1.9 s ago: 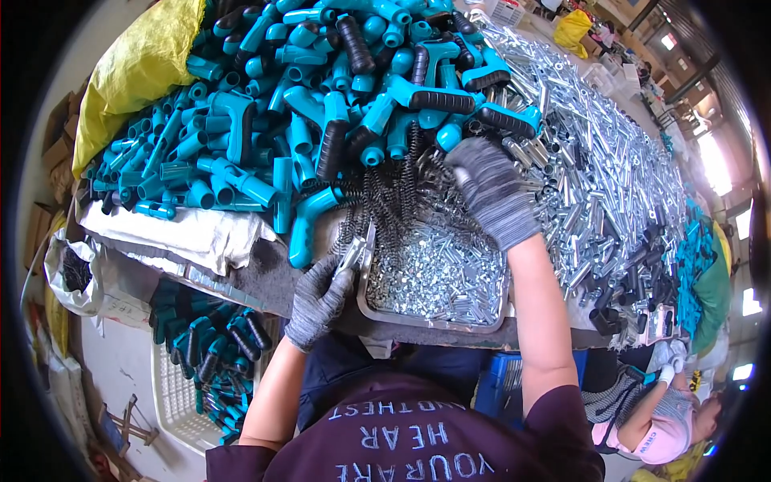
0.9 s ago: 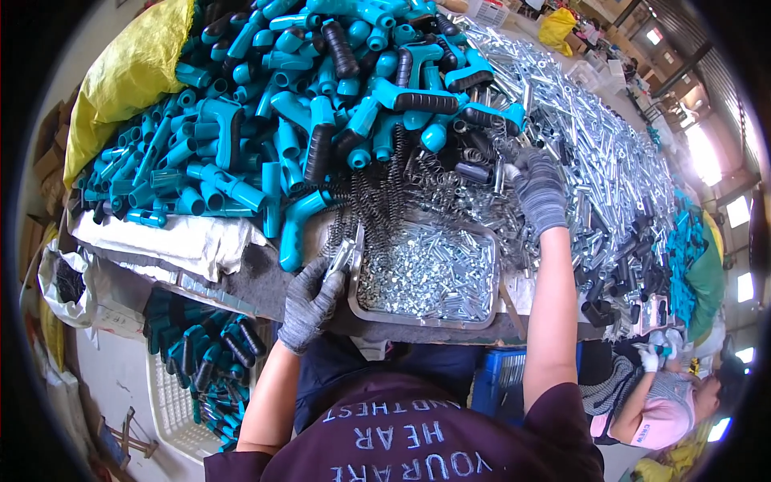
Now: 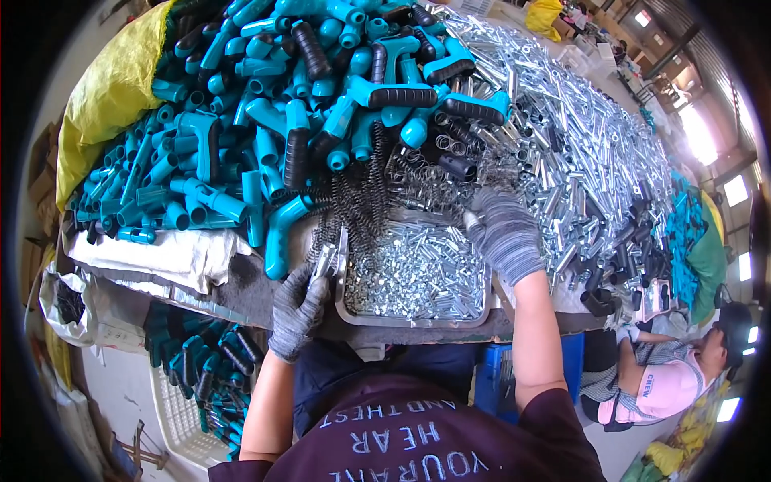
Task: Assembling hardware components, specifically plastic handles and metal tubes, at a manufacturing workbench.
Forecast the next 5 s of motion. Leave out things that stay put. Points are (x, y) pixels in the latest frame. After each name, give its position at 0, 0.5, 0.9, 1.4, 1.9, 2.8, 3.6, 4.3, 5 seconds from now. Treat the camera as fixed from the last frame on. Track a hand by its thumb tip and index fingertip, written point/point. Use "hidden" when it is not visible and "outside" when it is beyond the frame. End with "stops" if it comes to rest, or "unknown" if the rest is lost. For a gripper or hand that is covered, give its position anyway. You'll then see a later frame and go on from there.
slotted steel tube: (323, 261) (321, 263) (344, 279) (402, 338) (331, 256) (273, 247) (391, 320) (412, 331) (421, 320)
steel plunger rod: hidden hidden hidden hidden hidden hidden (427, 320) (451, 312) hidden
left hand: (322, 280)/(327, 270) (322, 283)/(326, 273) (334, 295)/(334, 288) (411, 353)/(408, 312) (339, 275)/(335, 270) (263, 264)/(273, 254) (401, 341)/(393, 332) (396, 345)/(395, 330) (406, 336)/(401, 329)
right hand: (473, 216)/(479, 206) (450, 269)/(477, 258) (484, 272)/(486, 250) (429, 350)/(420, 324) (489, 392)/(468, 381) (513, 366)/(514, 369) (450, 301)/(423, 312) (476, 301)/(459, 301) (460, 302)/(437, 292)

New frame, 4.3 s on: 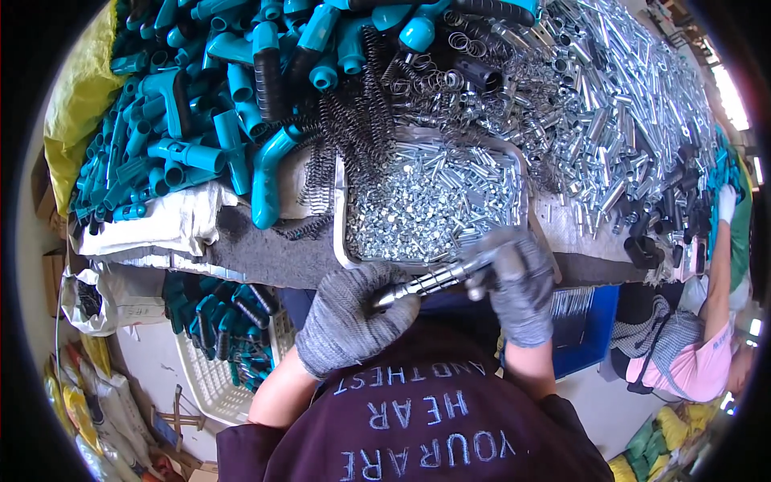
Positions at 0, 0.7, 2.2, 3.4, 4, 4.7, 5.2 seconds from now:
slotted steel tube: (428, 283) (438, 270) hidden hidden (443, 249) (430, 277) hidden
teal slotted plastic barrel: hidden hidden hidden (465, 182) (545, 266) (500, 254) (449, 269)
left hand: (408, 301)/(407, 281) (418, 293)/(413, 280) (431, 236)/(422, 232) (420, 237)/(414, 225) (411, 272)/(411, 271) (402, 276)/(409, 266) (399, 255)/(405, 250)
right hand: (509, 247)/(488, 243) (488, 248)/(461, 231) (242, 84)/(239, 74) (534, 136)/(394, 152) (559, 261)/(552, 230) (520, 235)/(518, 226) (493, 250)/(460, 250)

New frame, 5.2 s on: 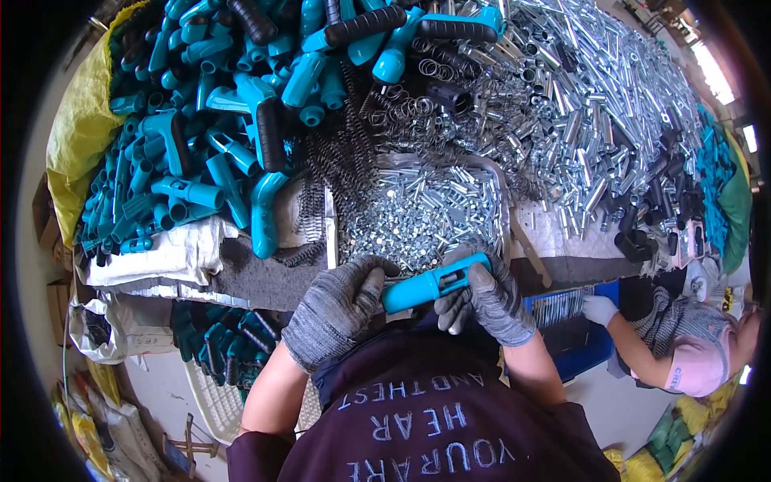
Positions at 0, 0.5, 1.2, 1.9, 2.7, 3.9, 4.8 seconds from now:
slotted steel tube: hidden hidden hidden hidden (465, 310) (470, 320) (459, 328)
teal slotted plastic barrel: (435, 283) (399, 249) (410, 250) (438, 240) (456, 237) (459, 244) (446, 243)
left hand: (387, 274)/(394, 269) (390, 271)/(388, 255) (406, 279)/(390, 240) (423, 279)/(410, 238) (395, 227)/(391, 217) (402, 235)/(400, 228) (436, 248)/(433, 247)
right hand: (474, 261)/(446, 265) (479, 234)/(483, 216) (427, 270)/(436, 261) (441, 247)/(425, 222) (470, 242)/(440, 239) (481, 231)/(437, 222) (475, 226)/(421, 247)

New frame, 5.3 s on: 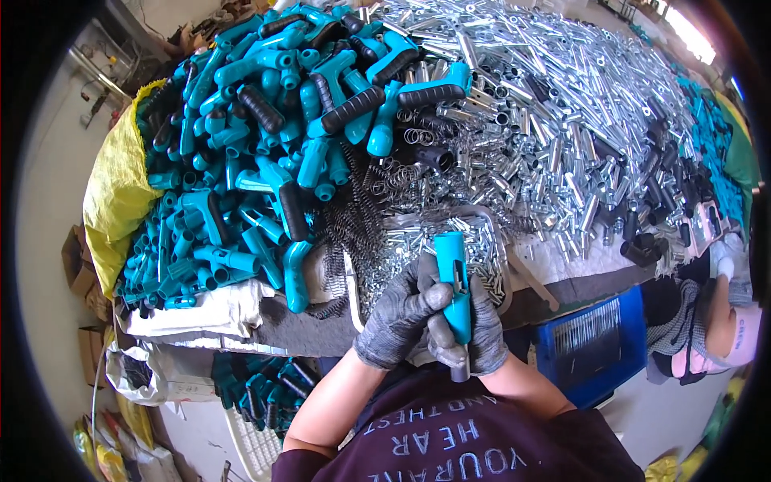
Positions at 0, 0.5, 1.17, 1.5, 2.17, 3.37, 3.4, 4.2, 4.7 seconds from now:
slotted steel tube: (460, 361) (477, 358) (484, 338) (495, 293) (513, 321) (505, 345) (507, 346) (513, 351) (517, 355)
teal slotted plastic barrel: (454, 287) (480, 278) (486, 264) (522, 235) (521, 249) (488, 281) (482, 287) (495, 284) (518, 317)
black plastic sleeve: (434, 158) (434, 158) (434, 158) (434, 158) (423, 125) (449, 222) (444, 212) (521, 226) (522, 264)
left hand: (447, 284)/(451, 276) (477, 269)/(475, 274) (480, 270)/(469, 280) (509, 288)/(504, 285) (434, 151)/(420, 126) (450, 247)/(441, 174) (449, 240)/(438, 181) (524, 260)/(479, 191) (524, 294)/(514, 228)
right hand: (482, 271)/(433, 291) (503, 267)/(455, 279) (517, 260)/(459, 260) (544, 238)/(510, 228) (539, 246)/(503, 253) (497, 289)/(466, 295) (487, 296)/(462, 301) (501, 303)/(477, 283) (537, 291)/(496, 293)

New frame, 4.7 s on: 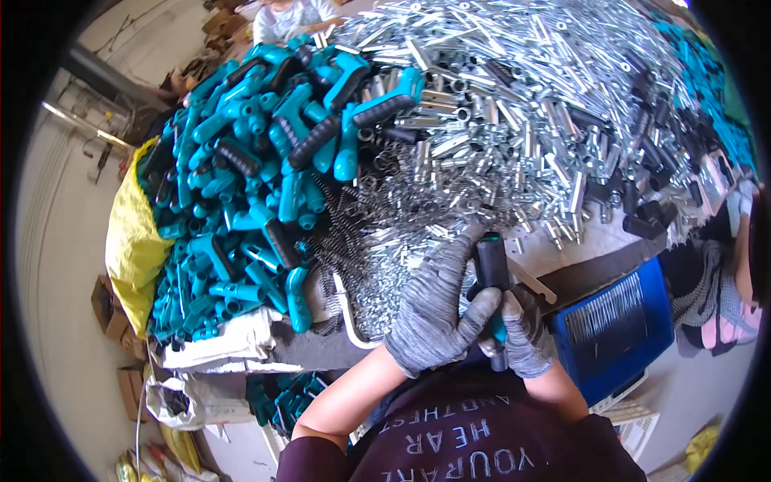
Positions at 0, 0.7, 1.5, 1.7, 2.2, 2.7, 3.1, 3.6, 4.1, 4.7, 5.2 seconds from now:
teal slotted plastic barrel: (496, 319) (464, 308) (456, 313) (462, 312) (439, 332) (447, 315) (451, 327) (448, 328) (446, 322) (442, 360) (453, 333)
black plastic sleeve: (492, 265) (448, 286) (438, 292) (444, 287) (406, 317) (421, 299) (412, 319) (410, 321) (411, 310) (406, 348) (417, 311)
teal pistol handle with black grip: (271, 227) (271, 227) (271, 227) (271, 227) (271, 227) (285, 228) (326, 280) (350, 272) (348, 275) (315, 328) (348, 263)
left hand: (493, 297)/(474, 230) (325, 211)/(329, 199) (337, 226)/(341, 218) (326, 205)/(325, 191) (387, 284)/(387, 241) (285, 260)/(269, 235) (314, 301)/(316, 280) (357, 289)/(335, 253) (362, 280)/(327, 277) (224, 298)/(291, 310) (292, 254)/(355, 224)
right hand: (509, 292)/(476, 296) (458, 292)/(449, 284) (451, 296)/(441, 283) (453, 295)/(443, 284) (412, 329)/(421, 301) (424, 311)/(437, 288) (411, 341)/(424, 305) (410, 334)/(415, 314) (408, 328)/(427, 296) (424, 342)/(399, 356) (430, 337)/(417, 337)

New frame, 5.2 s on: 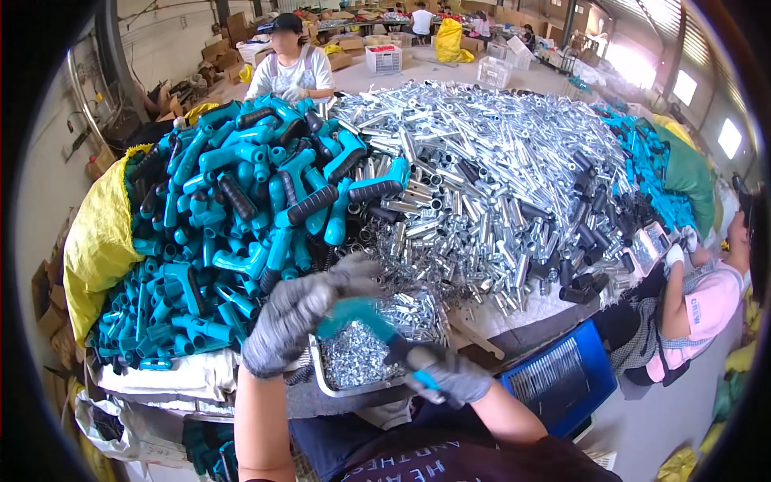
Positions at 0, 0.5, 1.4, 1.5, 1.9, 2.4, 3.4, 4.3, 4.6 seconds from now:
slotted steel tube: hidden hidden hidden hidden (494, 325) (501, 328) (436, 374) (437, 364) (431, 382)
teal slotted plastic barrel: (424, 377) (419, 389) (425, 369) (429, 371) (527, 336) (533, 343) (482, 363) (478, 354) (471, 374)
black plastic sleeve: (402, 353) (395, 370) (415, 346) (420, 347) (562, 344) (564, 354) (520, 349) (510, 342) (515, 360)
teal pistol handle with black grip: (343, 311) (343, 322) (429, 261) (439, 258) (595, 341) (606, 350) (534, 332) (522, 334) (537, 349)
left hand: (328, 287)/(366, 276) (355, 276)/(384, 273) (439, 266)/(431, 227) (450, 257)/(446, 225) (413, 213)/(412, 209) (434, 220)/(436, 205) (403, 382)/(402, 386) (402, 391)/(397, 346) (424, 402)/(421, 362)
right hand: (408, 378)/(389, 384) (408, 381)/(392, 380) (392, 384)/(389, 363) (398, 381)/(393, 365) (537, 328)/(502, 319) (520, 334)/(496, 316) (438, 385)/(435, 360) (447, 364)/(435, 350) (425, 396)/(428, 373)

